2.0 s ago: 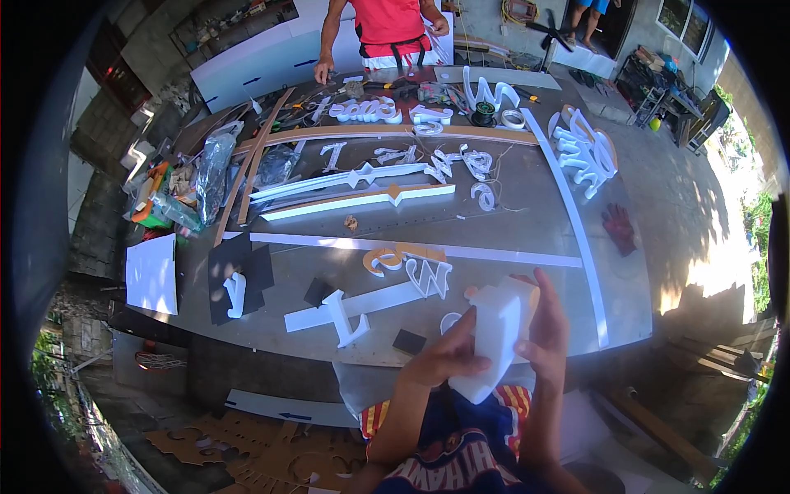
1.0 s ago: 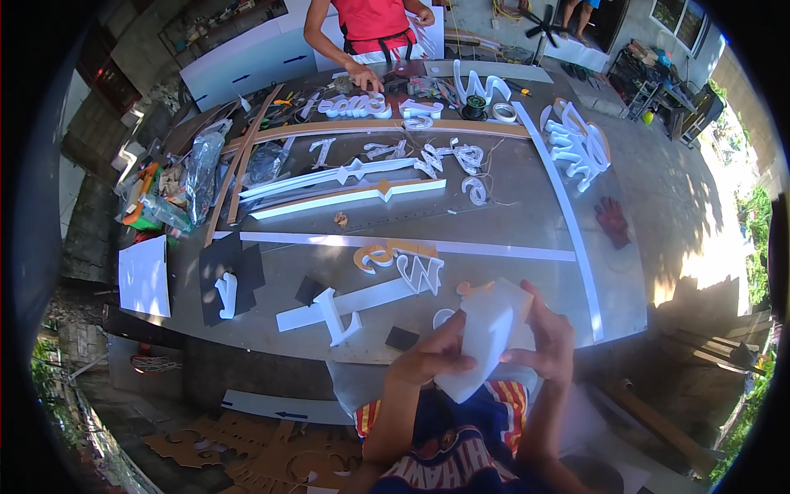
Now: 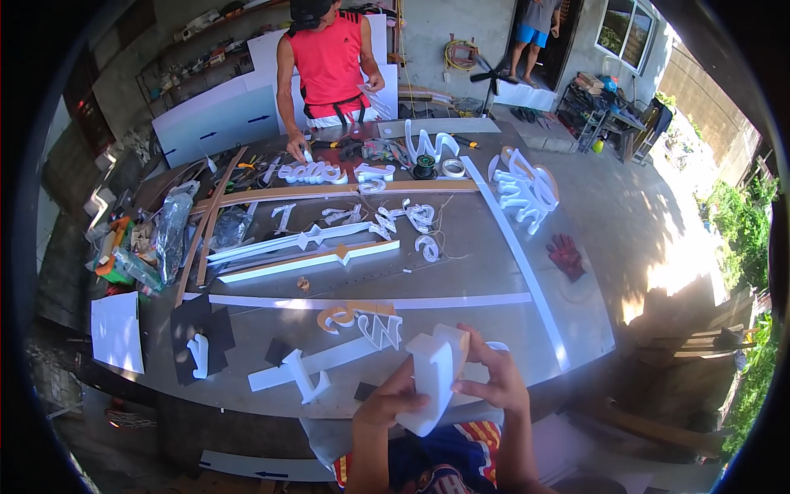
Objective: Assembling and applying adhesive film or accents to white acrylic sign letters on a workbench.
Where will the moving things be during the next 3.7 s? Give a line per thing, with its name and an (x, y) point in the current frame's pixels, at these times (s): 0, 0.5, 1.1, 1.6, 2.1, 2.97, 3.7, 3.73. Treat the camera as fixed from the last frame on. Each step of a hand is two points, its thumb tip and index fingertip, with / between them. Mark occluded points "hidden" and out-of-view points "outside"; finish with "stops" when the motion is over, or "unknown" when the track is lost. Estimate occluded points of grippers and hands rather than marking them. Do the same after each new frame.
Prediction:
large white acrylic letter: (433, 377) (414, 370) (410, 376) (415, 379) (412, 381) (415, 381) stops
left hand: (425, 400)/(432, 346) (408, 395)/(413, 342) (396, 394)/(397, 343) (402, 401)/(411, 350) (395, 395)/(396, 345) (400, 397)/(406, 348) (415, 402)/(426, 353) (414, 402)/(427, 353)
right hand: (453, 390)/(458, 330) (439, 375)/(447, 322) (437, 384)/(442, 328) (443, 385)/(446, 335) (442, 383)/(447, 337) (444, 384)/(448, 340) (455, 370)/(455, 345) (455, 371)/(455, 346)

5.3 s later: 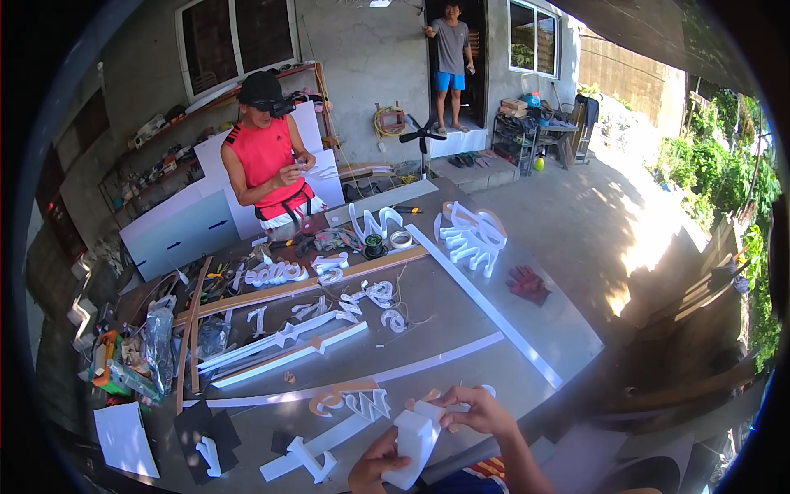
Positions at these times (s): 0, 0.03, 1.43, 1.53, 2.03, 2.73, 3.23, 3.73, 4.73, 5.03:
left hand: (406, 462)/(411, 421) (406, 462)/(411, 421) (391, 460)/(403, 430) (392, 460)/(403, 430) (392, 460)/(404, 431) (393, 457)/(393, 419) (396, 454)/(395, 417) (396, 442)/(394, 402) (406, 456)/(416, 420) (384, 459)/(399, 403)
right hand: (440, 421)/(437, 407) (440, 420)/(437, 408) (441, 423)/(430, 410) (442, 422)/(431, 409) (444, 418)/(435, 410) (444, 406)/(433, 402) (445, 398)/(437, 401) (437, 396)/(437, 396) (443, 394)/(442, 398) (439, 399)/(444, 393)

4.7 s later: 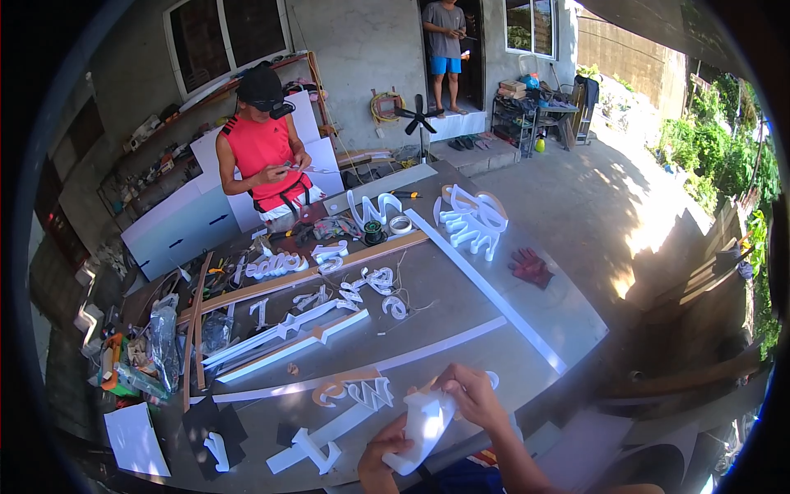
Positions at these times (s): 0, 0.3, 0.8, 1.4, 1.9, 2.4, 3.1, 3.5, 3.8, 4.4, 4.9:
large white acrylic letter: (422, 429) (403, 424) (402, 421) (279, 415) (274, 461) (290, 457) (292, 450) stops
small white letter with tan backing film: (437, 384) (437, 384) (437, 384) (437, 384) (437, 384) (437, 384) (423, 394) (404, 385) (355, 389) (394, 402) (428, 409)
left hand: (407, 444)/(418, 407) (383, 448)/(398, 391) (380, 437)/(398, 401) (295, 428)/(276, 408) (269, 461)/(269, 454) (304, 458)/(288, 453) (299, 453)/(299, 453) (288, 442)/(278, 439) (350, 407)/(334, 387) (396, 405)/(380, 387) (440, 400)/(430, 387)
right hand: (442, 381)/(442, 385) (438, 386)/(444, 380) (450, 378)/(452, 368) (461, 405)/(462, 402) (460, 415)/(457, 407) (463, 404)/(458, 394) (431, 406)/(422, 384) (401, 397)/(412, 379) (365, 399)/(368, 383) (413, 400)/(407, 398) (447, 397)/(451, 395)

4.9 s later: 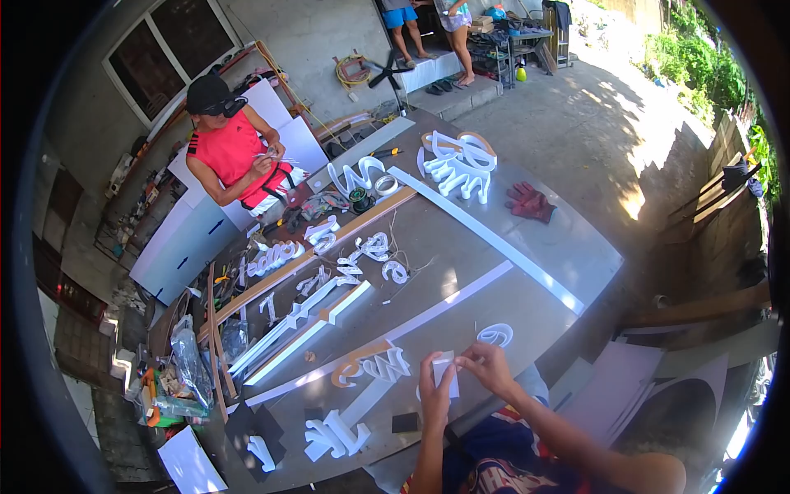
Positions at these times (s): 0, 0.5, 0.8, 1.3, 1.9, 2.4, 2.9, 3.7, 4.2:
small white letter with tan backing film: (444, 374) (468, 350) (476, 336) (460, 340) (393, 352) (375, 377) (375, 379) (380, 376) (384, 374)
left hand: (451, 365)/(440, 353) (485, 357)/(460, 340) (482, 345)/(465, 334) (460, 341)/(446, 327) (407, 369)/(369, 330) (390, 391)/(345, 349) (393, 386)/(347, 351) (395, 382)/(355, 351) (400, 379)/(360, 350)
right hand: (458, 362)/(463, 358) (535, 290)/(535, 285) (583, 252)/(598, 242) (577, 257)/(575, 258) (420, 372)/(413, 356) (426, 407)/(416, 395) (427, 408)/(416, 392) (431, 404)/(418, 390) (434, 402)/(423, 385)

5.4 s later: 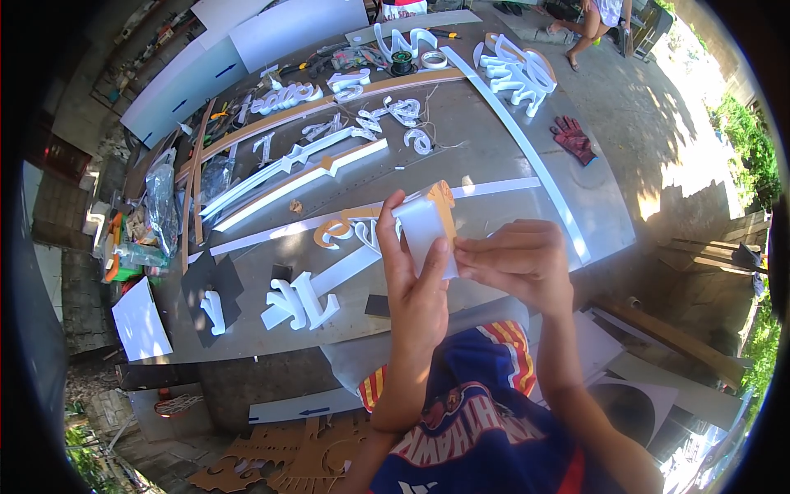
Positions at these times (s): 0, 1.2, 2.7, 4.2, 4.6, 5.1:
small white letter with tan backing film: (427, 228) (419, 233) (422, 287) (407, 290) stops
left hand: (441, 237)/(400, 196) (433, 242)/(394, 204) (443, 309)/(410, 276) (417, 297)/(387, 273) (422, 295)/(392, 273) (422, 292)/(393, 271)

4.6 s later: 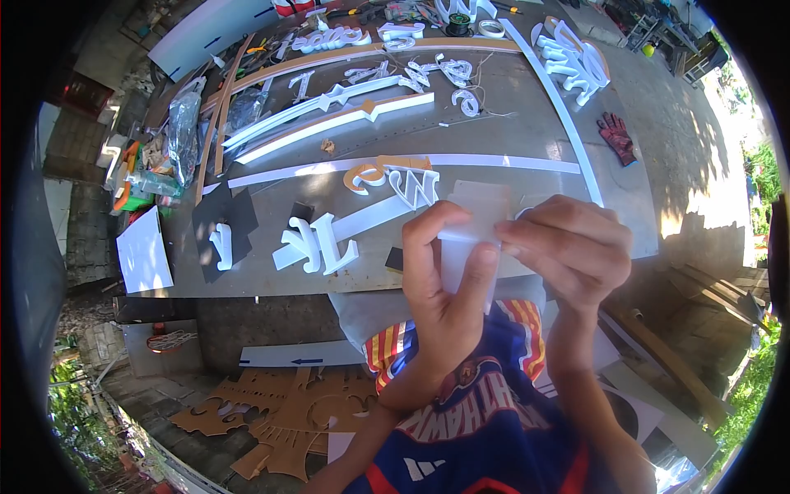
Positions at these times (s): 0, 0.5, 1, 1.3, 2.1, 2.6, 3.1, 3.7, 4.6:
small white letter with tan backing film: (474, 236) (472, 234) (475, 235) (478, 237) (473, 234) (463, 230) (451, 224) (456, 223) (457, 214)
left hand: (487, 245)/(459, 215) (486, 243)/(458, 213) (483, 241)/(460, 210) (482, 241)/(461, 211) (474, 239)/(456, 210) (456, 231)/(436, 204) (461, 241)/(429, 209) (478, 242)/(440, 209) (451, 245)/(417, 209)
right hand: (502, 253)/(506, 225) (502, 249)/(500, 223) (504, 248)/(502, 225) (502, 247)/(504, 224) (497, 235)/(496, 220) (492, 231)/(494, 216) (490, 245)/(495, 218) (490, 226)/(506, 221) (499, 228)/(512, 220)

